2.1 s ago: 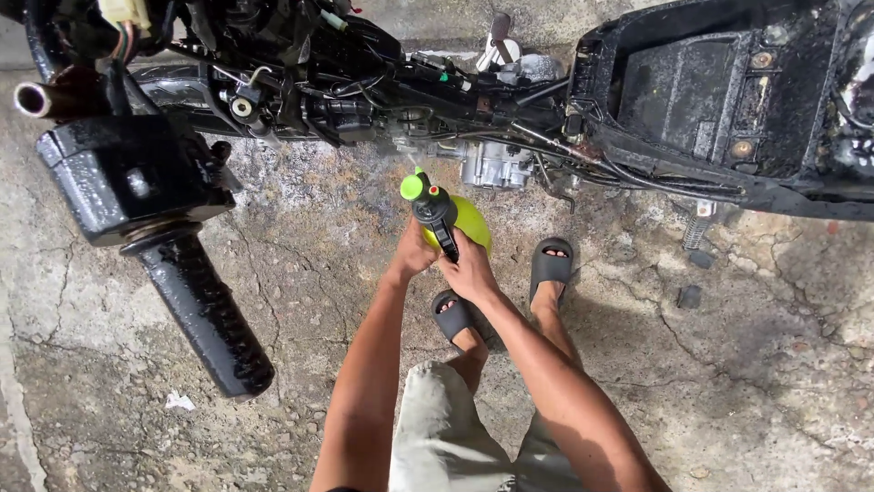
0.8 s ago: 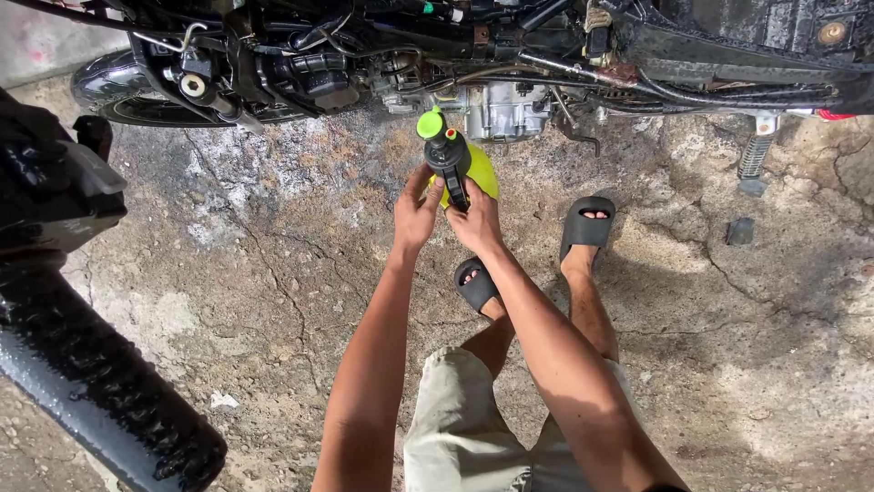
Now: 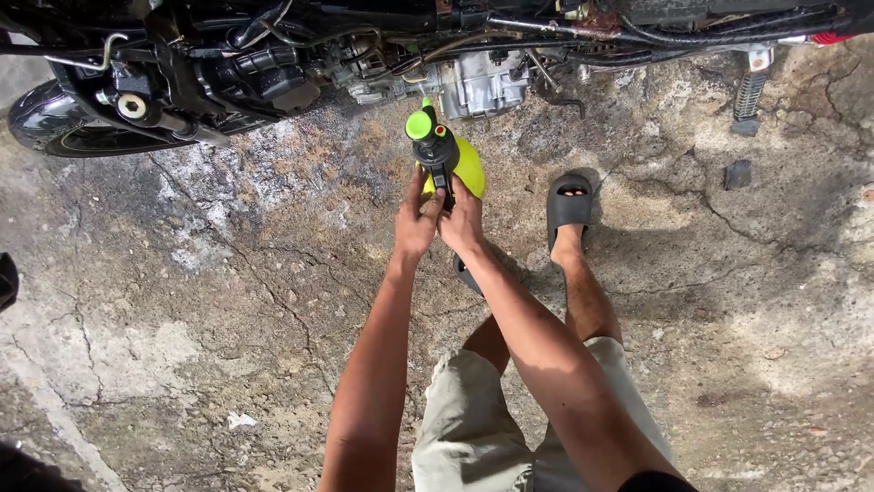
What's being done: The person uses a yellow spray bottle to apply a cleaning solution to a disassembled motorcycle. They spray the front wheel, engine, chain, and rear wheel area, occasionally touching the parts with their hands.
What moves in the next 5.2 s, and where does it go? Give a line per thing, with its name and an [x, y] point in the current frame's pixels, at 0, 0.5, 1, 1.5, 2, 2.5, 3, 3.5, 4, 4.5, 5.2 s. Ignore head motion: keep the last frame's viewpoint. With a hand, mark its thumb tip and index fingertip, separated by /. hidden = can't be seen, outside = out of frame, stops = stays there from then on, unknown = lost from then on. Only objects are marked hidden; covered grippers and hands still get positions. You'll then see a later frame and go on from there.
yellow pump spray bottle: [447, 161] [461, 171] [518, 154] [517, 149] [530, 177] [563, 162] [584, 161] [441, 197] [408, 184] [376, 194] [373, 186]
left hand: [445, 190]/[422, 165] [463, 193]/[428, 175] [530, 170]/[495, 154] [513, 178]/[479, 157] [524, 201]/[497, 176] [554, 204]/[532, 171] [573, 187]/[564, 146] [450, 219]/[422, 178] [398, 185]/[395, 160] [372, 197]/[364, 166] [361, 208]/[359, 165]
right hand: [440, 197]/[444, 171] [463, 210]/[464, 186] [524, 186]/[524, 167] [524, 177]/[522, 159] [533, 214]/[534, 198] [564, 195]/[564, 185] [574, 194]/[577, 179] [452, 215]/[448, 208] [410, 199]/[409, 194] [383, 206]/[381, 204] [393, 199]/[387, 182]

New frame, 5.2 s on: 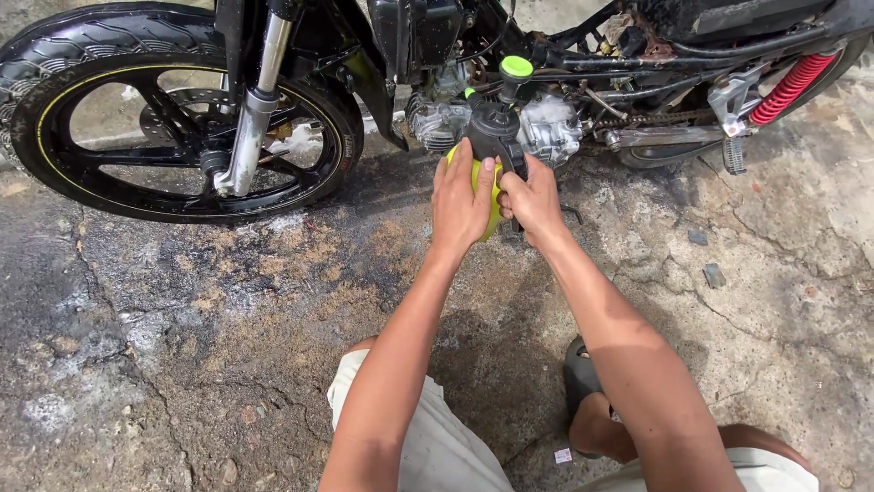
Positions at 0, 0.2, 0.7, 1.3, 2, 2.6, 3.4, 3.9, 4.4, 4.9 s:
yellow pump spray bottle: [488, 161] [489, 156] [482, 154] [498, 222] [501, 253] [565, 247] [604, 220] [612, 207] [642, 193] [652, 193]
left hand: [491, 163]/[469, 142] [495, 158]/[470, 137] [492, 167]/[464, 141] [503, 214]/[486, 206] [521, 248]/[491, 244] [586, 248]/[551, 234] [618, 218]/[581, 197] [631, 203]/[595, 189] [664, 155]/[645, 157] [665, 138]/[644, 139]
right hand: [504, 183]/[494, 168] [506, 180]/[496, 169] [504, 176]/[493, 159] [510, 241]/[503, 232] [510, 275]/[507, 274] [554, 266]/[556, 263] [596, 241]/[594, 232] [605, 233]/[602, 223] [619, 219]/[614, 211] [623, 218]/[624, 202]

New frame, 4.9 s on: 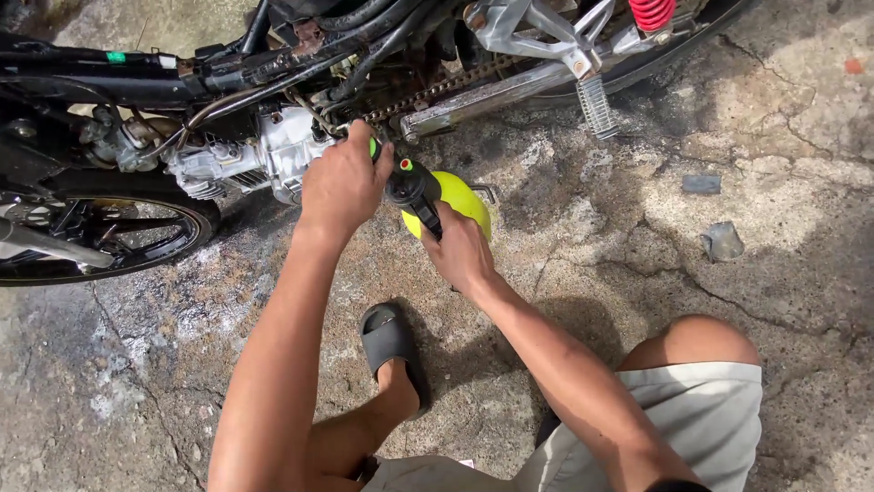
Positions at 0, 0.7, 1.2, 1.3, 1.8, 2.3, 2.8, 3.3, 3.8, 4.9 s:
yellow pump spray bottle: [437, 200] [441, 187] [459, 203] [445, 191] [410, 175] [351, 199] [320, 187] [403, 163] [421, 116] [705, 42]
left hand: [388, 139]/[365, 146] [389, 108]/[364, 105] [438, 180]/[390, 115] [364, 183]/[311, 126] [373, 264]/[342, 243] [363, 271]/[341, 256] [363, 272]/[349, 257] [365, 268]/[358, 254] [398, 257]/[384, 241] [510, 238]/[481, 150]
right hand: [426, 230]/[432, 207] [446, 219]/[452, 209] [465, 223]/[468, 215] [449, 216]/[453, 207] [421, 184]/[429, 186] [345, 182]/[367, 193] [300, 166]/[325, 188] [424, 146]/[424, 153] [435, 60]/[437, 70] outside

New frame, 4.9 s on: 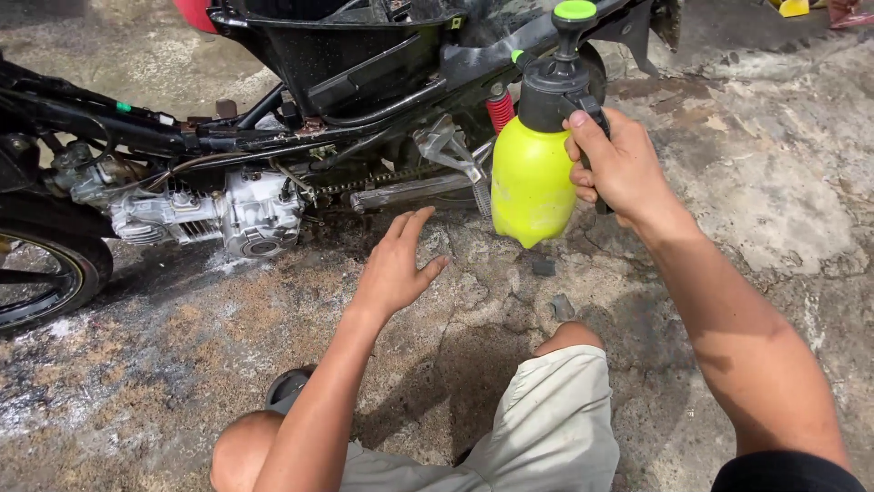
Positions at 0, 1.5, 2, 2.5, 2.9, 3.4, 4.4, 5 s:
yellow pump spray bottle: [541, 153] [538, 202] [524, 254] [424, 266] [399, 269] [563, 204] [552, 244] [549, 217]
left hand: [449, 260]/[430, 206] [555, 250]/[498, 223] [542, 295]/[494, 276] [447, 302]/[399, 289] [423, 300]/[373, 290] [575, 254]/[520, 216] [562, 295]/[528, 252] [503, 329]/[501, 285]
right hand: [572, 114]/[567, 130] [557, 189]/[554, 213] [530, 246]/[534, 262] [428, 265]/[431, 268] [408, 262]/[411, 274] [581, 189]/[582, 215] [569, 229]/[562, 247] [565, 193]/[564, 208]

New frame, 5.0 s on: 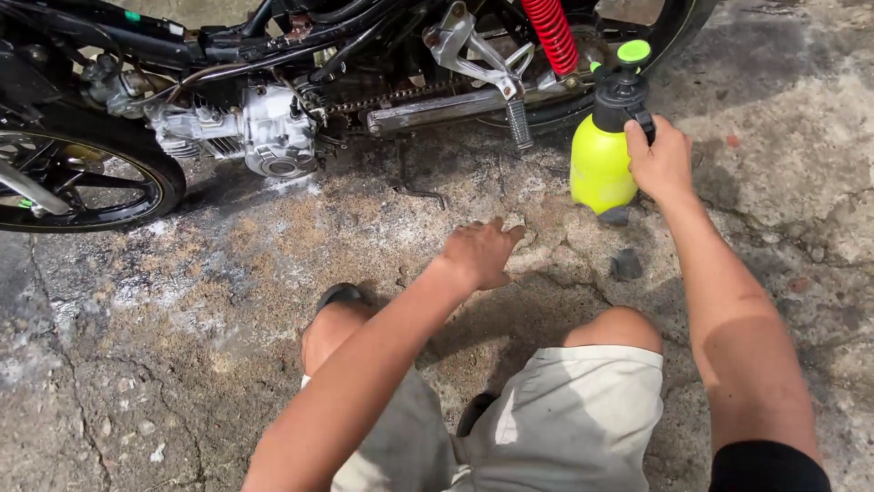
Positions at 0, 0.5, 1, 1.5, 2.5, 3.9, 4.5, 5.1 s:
yellow pump spray bottle: [609, 146] [556, 193] [424, 222] [403, 213] [392, 178] [389, 189] [357, 175] [261, 172]
left hand: [509, 278]/[518, 227] [528, 294]/[525, 262] [549, 300]/[534, 291] [533, 285]/[517, 286] [579, 256]/[588, 217] [420, 228]/[374, 194] [360, 210]/[316, 182] [259, 215]/[233, 206]
right hand: [635, 113]/[633, 135] [560, 184]/[561, 196] [429, 215]/[432, 224] [403, 213]/[408, 222] [411, 171]/[411, 193] [388, 193]/[397, 198] [325, 179]/[342, 188] [239, 173]/[256, 186]

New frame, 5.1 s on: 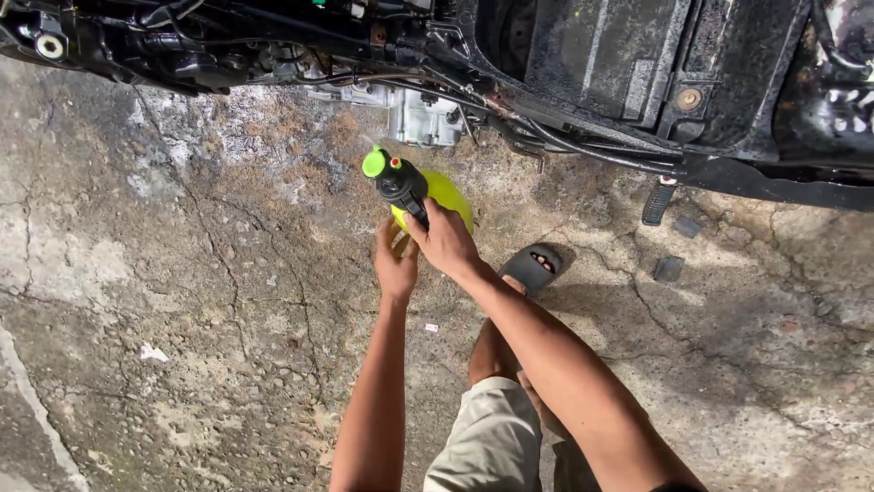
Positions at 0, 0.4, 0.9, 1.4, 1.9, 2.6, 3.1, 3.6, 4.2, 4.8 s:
yellow pump spray bottle: [421, 198] [558, 263] outside outside outside outside outside outside outside outside
left hand: [417, 243]/[391, 216] [549, 288]/[527, 251] outside outside outside outside outside unknown
right hand: [410, 212]/[416, 213] [569, 289]/[565, 285] outside outside outside outside outside outside unknown

